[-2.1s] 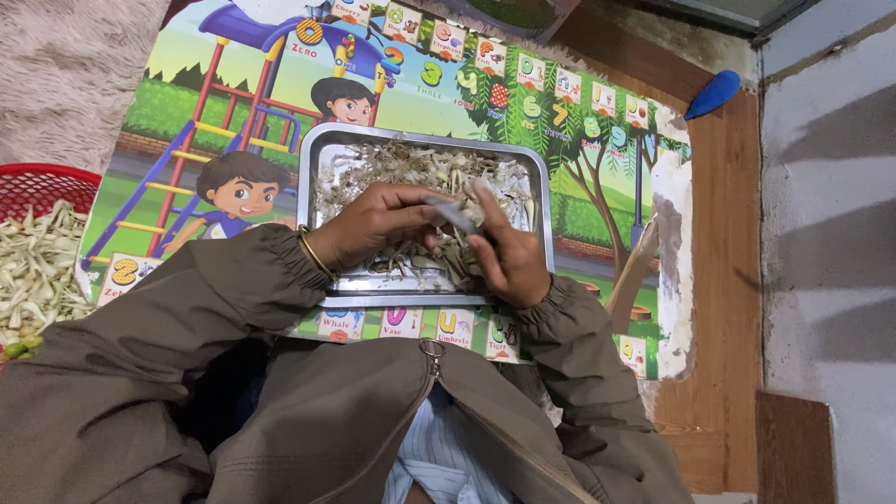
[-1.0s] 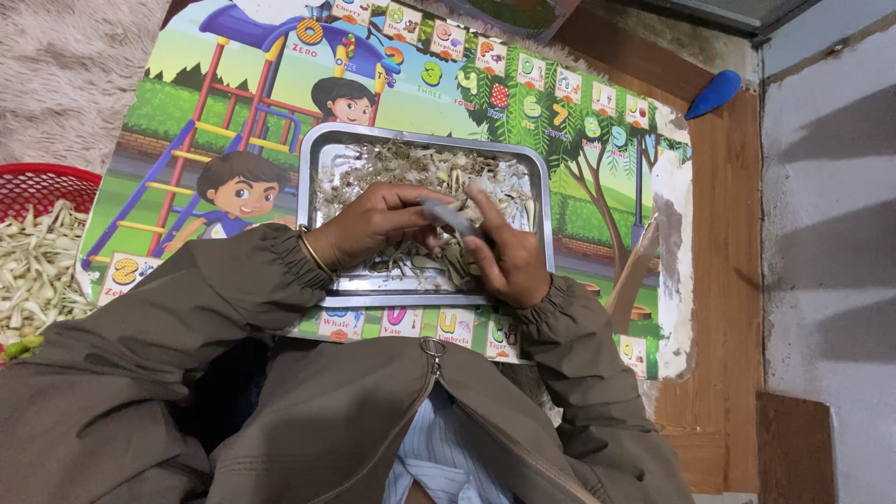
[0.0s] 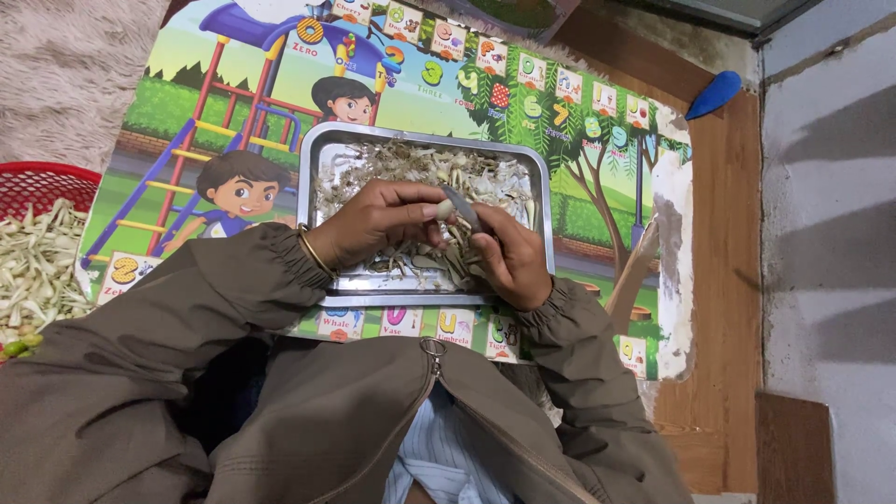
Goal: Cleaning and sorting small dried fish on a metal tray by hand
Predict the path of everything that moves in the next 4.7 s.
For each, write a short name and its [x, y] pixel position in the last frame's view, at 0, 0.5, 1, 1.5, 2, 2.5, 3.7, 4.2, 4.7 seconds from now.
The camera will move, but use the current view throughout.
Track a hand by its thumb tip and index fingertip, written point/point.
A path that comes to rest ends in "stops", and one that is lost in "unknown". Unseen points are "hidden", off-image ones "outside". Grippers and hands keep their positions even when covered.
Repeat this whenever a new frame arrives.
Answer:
small knife: [465, 210] [457, 214] [450, 217] [460, 207] [446, 227] [456, 214] [463, 209] [466, 206] [450, 219]
left hand: [433, 210]/[454, 195] [438, 217]/[459, 197] [435, 221]/[454, 197] [437, 223]/[448, 197] [435, 212]/[449, 189] [438, 222]/[456, 200] stops
right hand: [474, 233]/[464, 202] [476, 238]/[466, 220] [472, 239]/[472, 193] stops

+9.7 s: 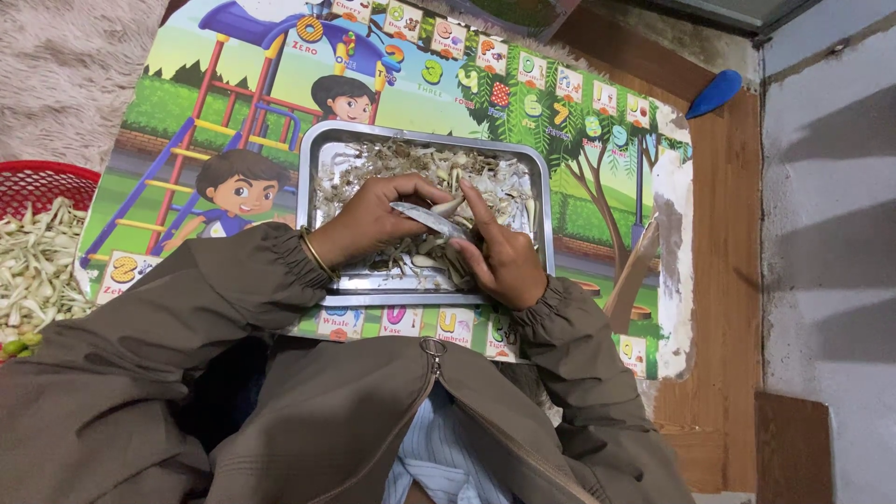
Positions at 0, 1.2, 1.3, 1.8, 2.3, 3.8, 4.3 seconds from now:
small knife: [435, 221] [455, 211] [446, 213] [440, 218] stops

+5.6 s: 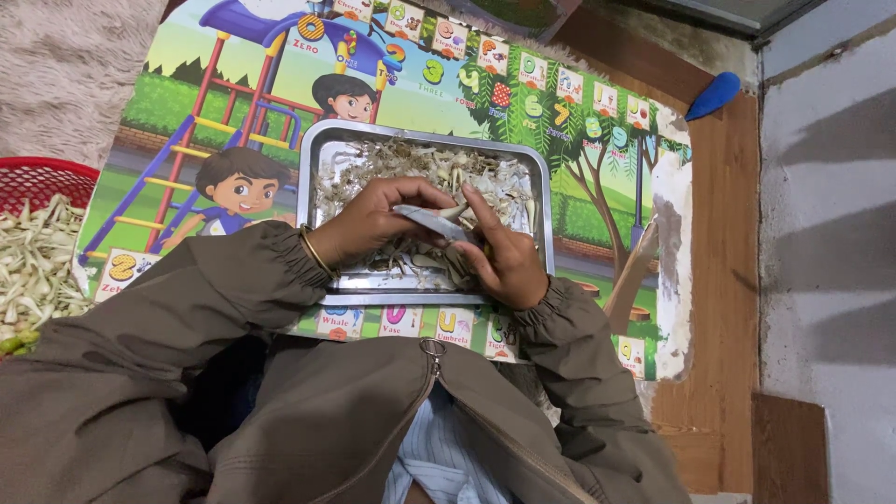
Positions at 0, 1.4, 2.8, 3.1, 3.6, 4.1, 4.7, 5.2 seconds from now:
small knife: [437, 224] [460, 205] [464, 201] [439, 223] [445, 211] [454, 203] [463, 197] [479, 195]
right hand: [461, 243]/[467, 193] [479, 232]/[473, 194] [479, 228]/[470, 194] [461, 243]/[472, 190] [468, 237]/[474, 191] [473, 230]/[471, 188] [483, 229]/[474, 197] [495, 221]/[484, 184]

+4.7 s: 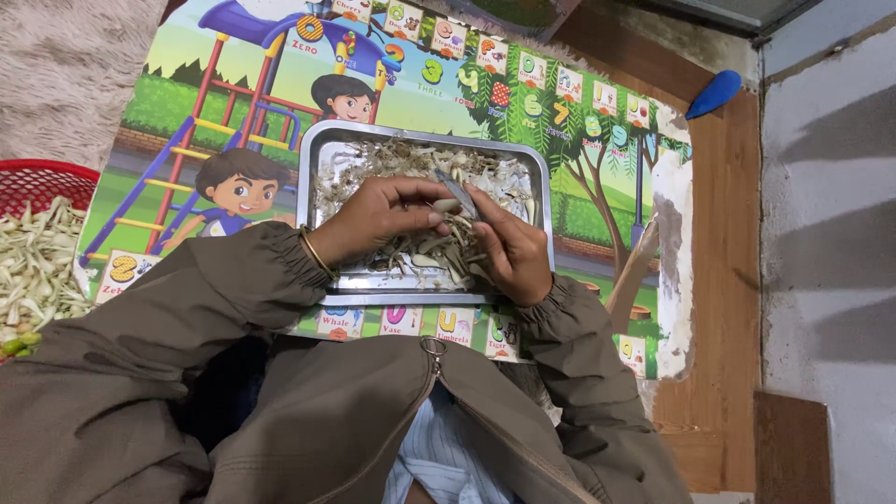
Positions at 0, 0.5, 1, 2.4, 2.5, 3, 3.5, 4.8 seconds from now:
small knife: [462, 196] [478, 193] [336, 247] [258, 256] [249, 249] [274, 273] [391, 216] [510, 115]
small pale dried fish piece: [447, 206] [450, 205] [297, 227] hidden hidden [7, 203] hidden hidden
left hand: [438, 217]/[451, 196] [441, 214]/[458, 196] [282, 246]/[293, 222] [248, 281]/[260, 264] [251, 283]/[261, 267] [18, 213]/[2, 191] [272, 294]/[268, 255] [420, 202]/[419, 206]
right hand: [482, 228]/[474, 196] [495, 220]/[483, 183] [379, 289]/[357, 249] [322, 309]/[279, 263] [315, 302]/[270, 256] [331, 318]/[300, 280] [436, 262]/[420, 230] [525, 185]/[525, 138]

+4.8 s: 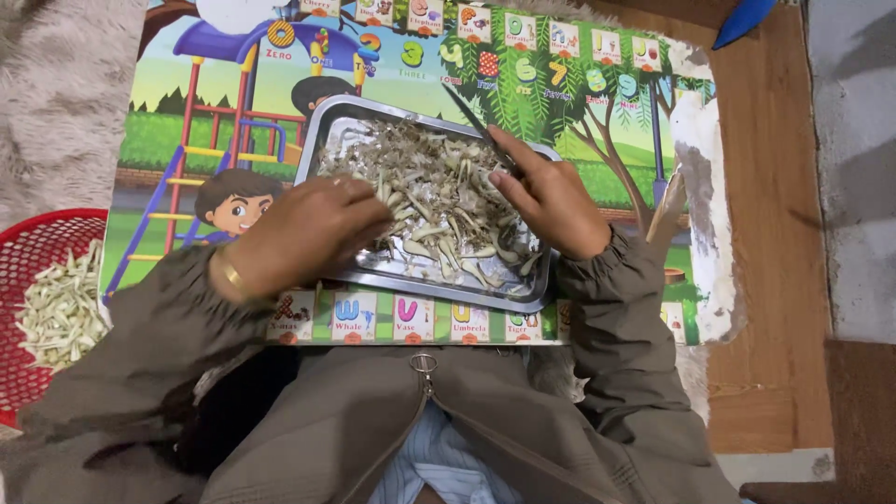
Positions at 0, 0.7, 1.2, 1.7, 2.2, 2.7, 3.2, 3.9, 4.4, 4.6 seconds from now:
small knife: [470, 115] [476, 151] [438, 181] [447, 168] [428, 203] [440, 191] [436, 189] [461, 177] [448, 197] [446, 198]
small pale dried fish piece: hidden hidden hidden hidden hidden [430, 219] [436, 223] [432, 216] [435, 204] [435, 200]
left hand: [383, 220]/[383, 223] [428, 188]/[441, 184] [419, 189]/[426, 196] [401, 203]/[396, 196] [436, 222]/[439, 200] [431, 226]/[443, 203] [432, 231]/[445, 210] [427, 223]/[438, 201] stops
right hand: [495, 187]/[490, 137] [497, 188]/[482, 144] [467, 218]/[458, 159] [475, 211]/[469, 157] [465, 231]/[451, 177] [467, 230]/[443, 187] [473, 223]/[445, 185] [473, 222]/[466, 167] [474, 231]/[450, 193] [467, 234]/[449, 187]

